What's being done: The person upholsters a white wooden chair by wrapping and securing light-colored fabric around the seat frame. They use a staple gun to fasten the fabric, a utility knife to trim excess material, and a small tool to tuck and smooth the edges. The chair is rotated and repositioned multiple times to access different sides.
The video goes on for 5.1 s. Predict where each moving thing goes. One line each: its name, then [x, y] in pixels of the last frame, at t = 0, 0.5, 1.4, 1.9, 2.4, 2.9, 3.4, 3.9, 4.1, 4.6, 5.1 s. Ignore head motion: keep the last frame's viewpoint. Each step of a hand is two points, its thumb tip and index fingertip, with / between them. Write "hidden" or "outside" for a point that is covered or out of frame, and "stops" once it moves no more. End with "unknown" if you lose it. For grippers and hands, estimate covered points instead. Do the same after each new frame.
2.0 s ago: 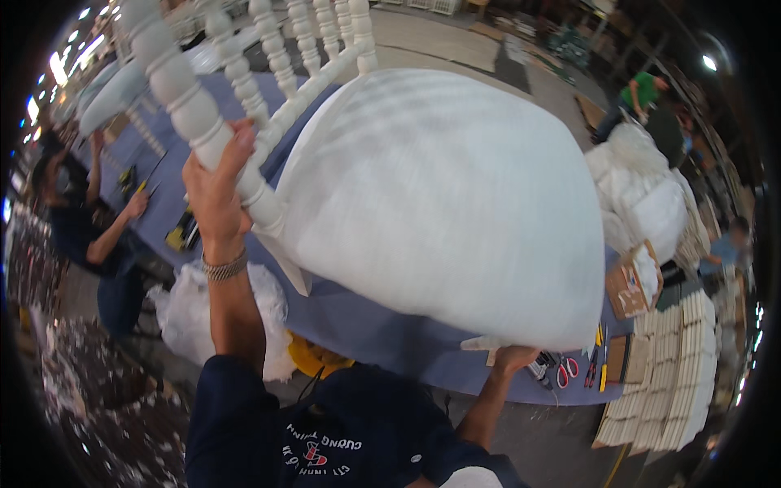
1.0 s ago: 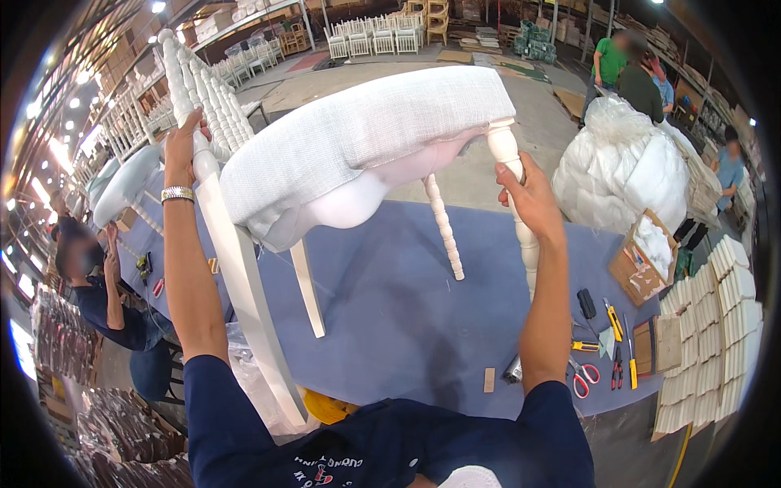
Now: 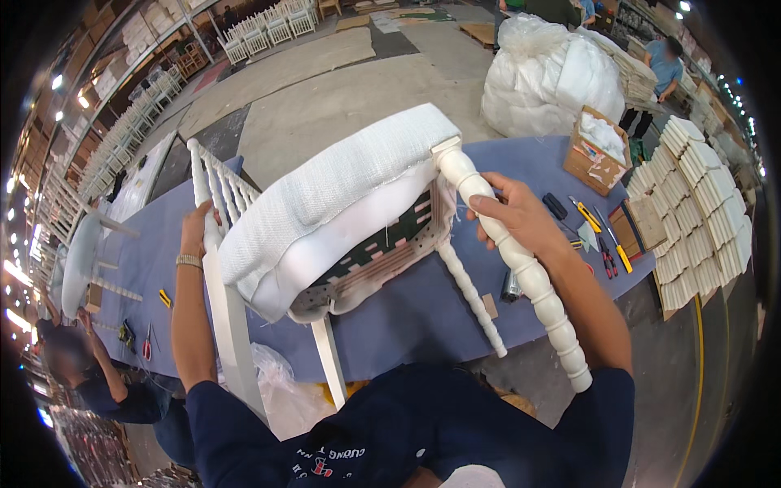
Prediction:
white wooden chair with upholstered seat: [342, 226] [338, 211] [355, 210] [350, 221] [349, 220] [337, 207] [351, 213] [350, 223] [354, 217] [351, 216] [336, 207]
silver pneumatic staple gun: [512, 287] [526, 288] [449, 316] [434, 251] [417, 246] [438, 230] [447, 241] [417, 252] [416, 253] [408, 259] [454, 242]
left hand: [209, 198]/[213, 205] [282, 155]/[274, 137] [419, 162]/[413, 109] [389, 189]/[409, 110] [388, 190]/[411, 110] [371, 102]/[374, 111] [398, 193]/[397, 115] [377, 199]/[396, 118] [381, 200]/[398, 119] [372, 199]/[398, 119] [348, 95]/[360, 103]
right hand: [476, 197]/[467, 188] [525, 302]/[534, 274] [449, 328]/[462, 294] [422, 259]/[439, 227] [416, 256]/[431, 220] [429, 235]/[446, 208] [425, 252]/[451, 215] [413, 257]/[428, 221] [412, 259]/[428, 221] [405, 264]/[421, 227] [432, 251]/[437, 240]

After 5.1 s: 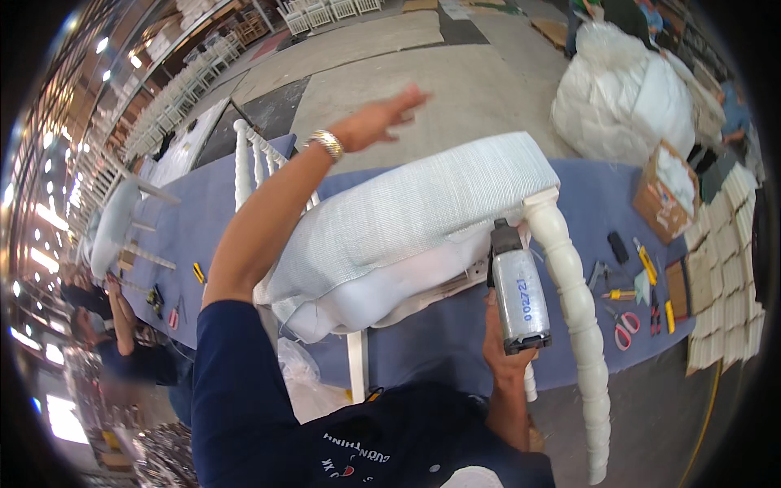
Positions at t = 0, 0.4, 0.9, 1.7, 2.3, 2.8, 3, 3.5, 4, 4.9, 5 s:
white wooden chair with upholstered seat: [397, 232] [411, 247] [409, 254] [419, 238] [389, 232] [408, 230] [410, 234] [410, 234] [370, 242] [405, 236] [406, 235]
silver pneumatic staple gun: [519, 290] [536, 295] [474, 309] [453, 317] [490, 295] [489, 309] [453, 326] [433, 322] [483, 296] [425, 325] [422, 324]
left hand: [426, 101]/[436, 108] [479, 185]/[480, 157] [428, 244]/[456, 153] [418, 250]/[460, 155] [409, 139]/[416, 149] [424, 254]/[433, 155] [411, 255]/[432, 158] [395, 257]/[426, 160] [408, 164]/[417, 127] [388, 260]/[416, 163] [385, 260]/[416, 165]
right hand: [495, 302]/[502, 289] [506, 301]/[511, 287] [446, 326]/[478, 287] [437, 336]/[465, 292] [465, 304]/[487, 275] [459, 315]/[484, 286] [431, 335]/[461, 295] [419, 339]/[445, 293] [455, 309]/[468, 292] [414, 333]/[432, 302] [406, 336]/[432, 298]

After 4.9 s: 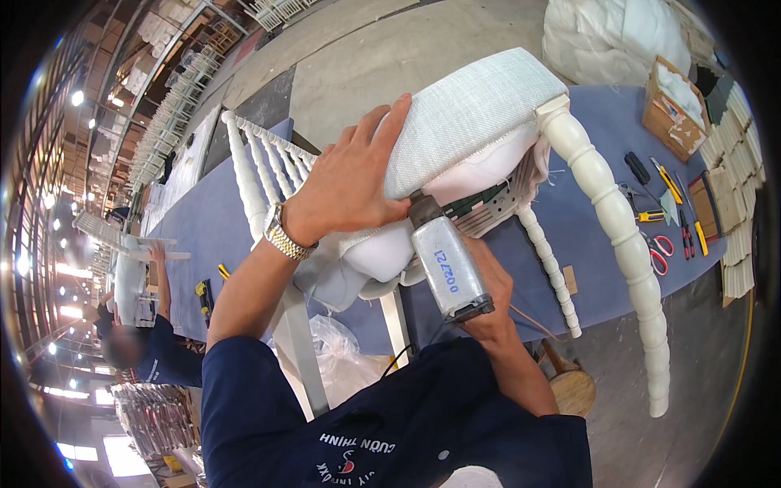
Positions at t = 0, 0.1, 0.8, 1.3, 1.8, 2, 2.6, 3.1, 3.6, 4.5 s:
white wooden chair with upholstered seat: [409, 173] [410, 172] [380, 188] [381, 192] [390, 184] [393, 183] [400, 180] [384, 182] [384, 193] [389, 185]
silver pneumatic staple gun: [448, 262] [445, 261] [478, 241] [479, 236] [460, 262] [434, 268] [425, 275] [448, 263] [470, 236] [410, 281]
left hand: [396, 202]/[401, 97] [393, 202]/[402, 98] [332, 101]/[355, 70] [391, 168]/[389, 108] [394, 212]/[376, 115] [383, 212]/[374, 117] [381, 213]/[374, 116] [366, 212]/[371, 116] [367, 142]/[383, 125] [373, 221]/[361, 130]
right hand: [439, 274]/[450, 235] [431, 278]/[449, 231] [452, 263]/[466, 225] [461, 254]/[469, 220] [436, 280]/[454, 237] [426, 283]/[434, 246] [413, 286]/[426, 246] [422, 285]/[440, 241] [445, 257]/[453, 231] [401, 297]/[412, 256]

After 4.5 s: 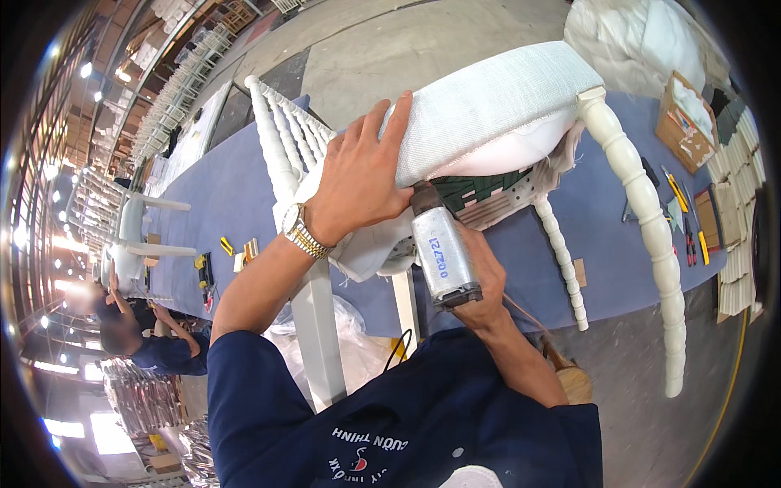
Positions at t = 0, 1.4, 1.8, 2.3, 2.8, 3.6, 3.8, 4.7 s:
white wooden chair with upholstered seat: [427, 152] [414, 153] [417, 155] [422, 151] [419, 155] [410, 158] [417, 157] [401, 174]
silver pneumatic staple gun: [442, 250] [474, 229] [428, 261] [419, 263] [423, 261] [417, 269] [413, 267] [458, 233]
left hand: [405, 188]/[405, 94] [401, 187]/[392, 97] [388, 196]/[384, 105] [382, 197]/[383, 105] [375, 209]/[386, 119] [375, 208]/[369, 115] [374, 204]/[376, 113] [405, 218]/[416, 131]
right hand: [431, 267]/[446, 224] [445, 247]/[458, 210] [410, 277]/[420, 235] [400, 281]/[417, 228] [405, 277]/[415, 230] [397, 289]/[407, 238] [387, 296]/[407, 235] [451, 250]/[454, 232]

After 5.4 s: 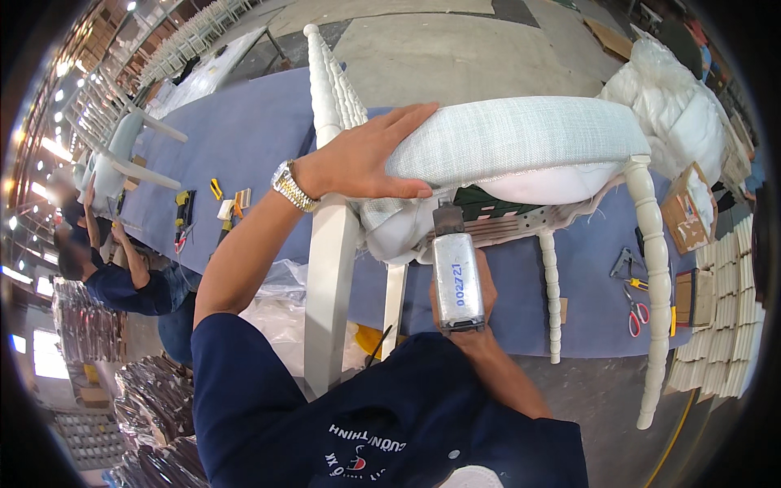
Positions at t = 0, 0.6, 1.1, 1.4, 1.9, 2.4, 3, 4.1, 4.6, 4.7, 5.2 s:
white wooden chair with upholstered seat: [470, 159] [473, 158] [476, 159] [492, 156] [479, 158] [477, 163] [501, 160] [461, 151] [478, 161] [486, 158] [496, 160]
silver pneumatic staple gun: [456, 273] [425, 263] [419, 262] [469, 263] [570, 250] [555, 244] [520, 250] [529, 229] [536, 245] [535, 246] [492, 253]
left hand: [423, 195]/[431, 105] [397, 194]/[432, 107] [388, 195]/[435, 109] [406, 205]/[435, 113] [544, 78]/[537, 102] [531, 90]/[525, 112] [554, 150]/[554, 97] [467, 72]/[473, 92] [521, 113]/[517, 98] [528, 130]/[523, 95] [523, 152]/[527, 98]
right hand: [425, 285]/[444, 252] [406, 275]/[423, 238] [394, 285]/[420, 234] [446, 277]/[471, 239] [539, 246]/[553, 230] [528, 241]/[542, 227] [504, 256]/[524, 228] [504, 239]/[519, 219] [506, 249]/[521, 230] [503, 253]/[518, 233] [471, 264]/[494, 228]

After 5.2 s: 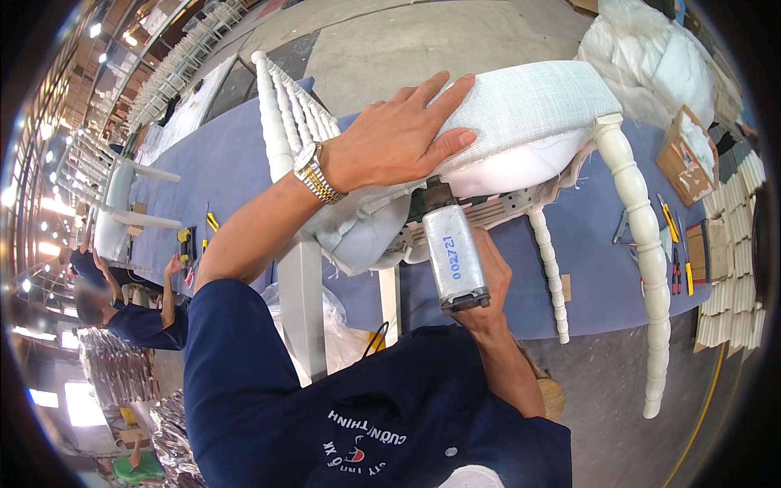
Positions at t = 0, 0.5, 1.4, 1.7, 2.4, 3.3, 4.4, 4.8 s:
white wooden chair with upholstered seat: [439, 152] [436, 152] [432, 148] [435, 145] [440, 149] [440, 144] [429, 160] [421, 155]
silver pneumatic staple gun: [453, 249] [458, 240] [442, 251] [437, 251] [422, 259] [486, 222] [407, 264] [423, 258]
left hand: [464, 138]/[462, 78] [459, 135]/[461, 80] [402, 182]/[419, 89] [400, 182]/[421, 90] [400, 181]/[423, 101] [412, 78]/[425, 97] [424, 149]/[413, 90] [412, 119]/[416, 91]
right hand: [433, 263]/[450, 223] [439, 259]/[460, 217] [422, 266]/[441, 221] [416, 265]/[437, 221] [402, 273]/[423, 226] [448, 241]/[458, 218] [387, 281]/[401, 237] [397, 275]/[413, 236]

